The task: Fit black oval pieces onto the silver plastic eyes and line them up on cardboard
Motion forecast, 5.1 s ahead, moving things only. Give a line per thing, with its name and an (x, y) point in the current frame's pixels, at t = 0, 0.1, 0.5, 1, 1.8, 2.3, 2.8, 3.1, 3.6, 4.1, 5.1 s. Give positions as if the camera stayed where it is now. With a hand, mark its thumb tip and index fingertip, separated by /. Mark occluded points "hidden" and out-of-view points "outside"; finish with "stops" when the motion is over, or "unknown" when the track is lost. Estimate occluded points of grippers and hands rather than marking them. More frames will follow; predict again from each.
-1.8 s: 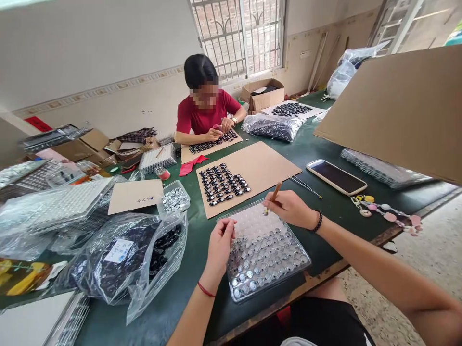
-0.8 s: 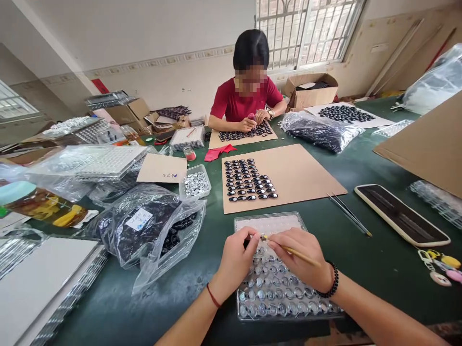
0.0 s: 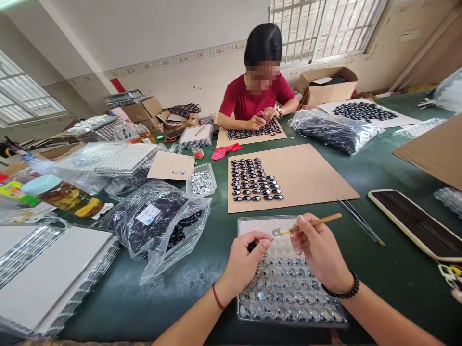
wooden picker stick with yellow tip: (312, 223) (310, 223) (306, 219) (326, 209) (308, 258) (307, 271) (300, 229) (304, 225) (288, 230) (288, 239) (291, 250)
black oval piece: (252, 246) (254, 248) (251, 248) (256, 248) (264, 247) (266, 248) (263, 248) (263, 244) (269, 247) (276, 253) (275, 258)
silver plastic eye: (276, 233) (273, 232) (289, 224) (305, 212) (271, 247) (270, 247) hidden hidden hidden hidden hidden
left hand: (270, 242)/(272, 241) (272, 243)/(272, 237) (267, 241)/(271, 247) (232, 201)/(230, 199) (277, 254)/(276, 244) (275, 254)/(277, 244) (269, 244)/(277, 244) (269, 242)/(273, 244) (273, 248)/(278, 242) (269, 248)/(265, 267) (271, 256)/(267, 270)
right hand: (299, 219)/(299, 232) (298, 219)/(298, 232) (302, 212)/(301, 227) (323, 203)/(318, 214) (283, 251)/(282, 257) (279, 256)/(280, 263) (289, 233)/(287, 245) (300, 221)/(302, 236) (278, 239)/(282, 251) (277, 246)/(284, 263) (276, 258)/(283, 268)

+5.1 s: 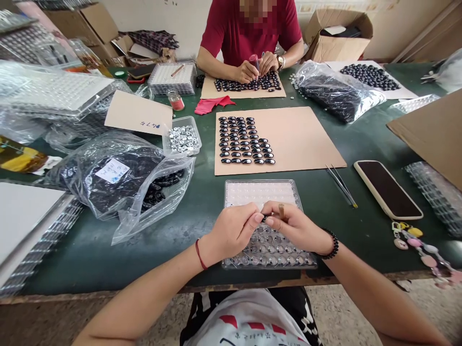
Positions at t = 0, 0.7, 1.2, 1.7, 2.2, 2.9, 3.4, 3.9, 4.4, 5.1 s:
wooden picker stick with yellow tip: (282, 210) hidden hidden hidden (298, 203) hidden hidden (267, 123) (283, 110) (272, 201)
black oval piece: (263, 218) (263, 217) (261, 214) (260, 213) (262, 204) (262, 204) (271, 194) (262, 135) stops
black oval piece: hidden hidden hidden hidden hidden hidden (221, 203) (230, 191) (231, 182) (228, 189)
left hand: (260, 217)/(254, 229) (260, 214)/(252, 230) (256, 209)/(249, 225) (256, 209)/(250, 225) (254, 208)/(259, 198) (255, 213)/(258, 211) (233, 186)/(229, 190) (238, 195)/(235, 187) (231, 186)/(235, 177) (240, 189)/(241, 190)
right hand: (265, 218)/(269, 226) (265, 218)/(271, 229) (265, 218)/(264, 213) (264, 217)/(264, 218) (266, 209)/(268, 204) (266, 208)/(267, 206) (277, 198)/(275, 194) (266, 132)/(264, 132) (277, 122)/(273, 127) (260, 204)/(257, 211)

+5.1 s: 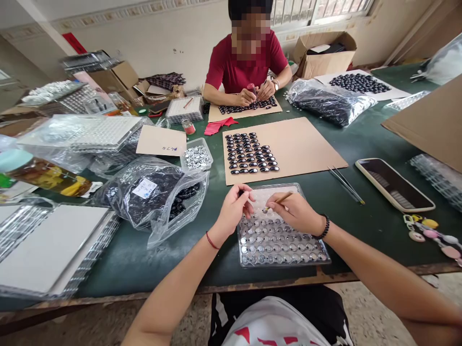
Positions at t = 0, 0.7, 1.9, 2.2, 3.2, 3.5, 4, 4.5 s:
wooden picker stick with yellow tip: (279, 201) (289, 200) (301, 191) (314, 184) (295, 206) (296, 205) (293, 220) (279, 194)
black oval piece: (240, 193) hidden (250, 212) (211, 185) (261, 206) (261, 205) (259, 207) (262, 210)
silver plastic eye: (265, 210) (265, 210) (265, 208) (275, 196) (266, 204) (266, 203) (263, 207) hidden
left hand: (250, 192)/(251, 193) (264, 211)/(263, 210) (271, 211)/(274, 206) (223, 177)/(231, 179) (269, 209)/(270, 202) (269, 210)/(269, 201) (270, 210)/(271, 206) (274, 214)/(274, 205)
right hand: (269, 204)/(268, 211) (277, 202)/(273, 207) (293, 193)/(283, 197) (302, 184)/(292, 189) (281, 206)/(273, 208) (281, 205)/(273, 208) (276, 211)/(271, 216) (267, 207)/(265, 202)

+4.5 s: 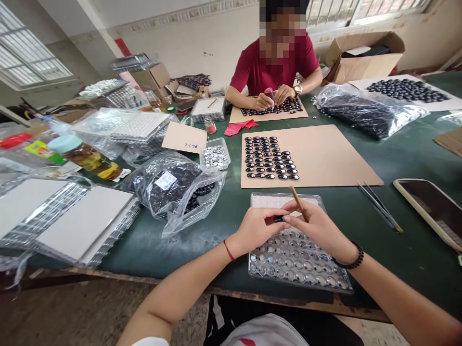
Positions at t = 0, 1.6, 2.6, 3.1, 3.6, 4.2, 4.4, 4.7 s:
wooden picker stick with yellow tip: (299, 204) (312, 140) (334, 175) (291, 213) (312, 204) (296, 218) (294, 217) (310, 216)
black oval piece: (279, 218) (293, 150) hidden hidden hidden hidden hidden hidden
handful of black oval pieces: hidden (202, 194) (229, 221) (229, 219) hidden hidden hidden hidden
silver plastic eye: hidden hidden hidden (273, 224) (286, 206) (279, 214) (278, 214) (276, 212)
left hand: (292, 225)/(292, 215) (202, 184)/(202, 181) (235, 232)/(233, 222) (234, 229)/(232, 220) (275, 208)/(271, 205) (275, 212)/(276, 212) (274, 211)/(274, 213) (271, 206)/(269, 214)
right hand: (284, 216)/(282, 211) (292, 148)/(294, 147) (327, 167)/(315, 180) (279, 216)/(276, 223) (299, 204)/(292, 208) (287, 214)/(282, 217) (286, 216)/(280, 218) (290, 213)/(284, 215)

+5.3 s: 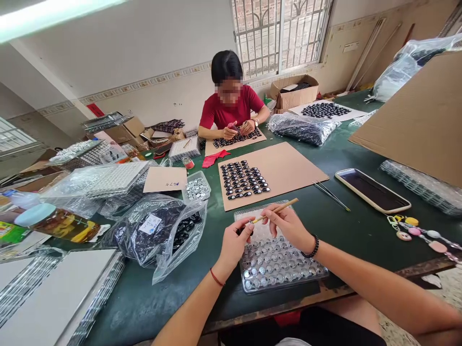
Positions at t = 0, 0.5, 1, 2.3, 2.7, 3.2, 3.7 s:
wooden picker stick with yellow tip: (276, 210) (291, 196) (279, 222) (272, 217) (265, 218) (262, 183) (254, 160)
black oval piece: (240, 231) (244, 231) (247, 232) (249, 237) (251, 234) (253, 197) hidden
silver plastic eye: (251, 222) (259, 206) (253, 226) hidden hidden hidden hidden
left hand: (254, 224)/(256, 218) (217, 201)/(224, 201) (257, 237)/(255, 231) (257, 239)/(260, 234) (260, 238)/(261, 229) (233, 222)/(234, 218) (231, 221)/(238, 219)
right hand: (266, 209)/(264, 216) (282, 198)/(276, 201) (269, 225)/(262, 227) (268, 216)/(267, 229) (258, 232)/(261, 228) (255, 196)/(255, 194) (253, 164)/(255, 166)

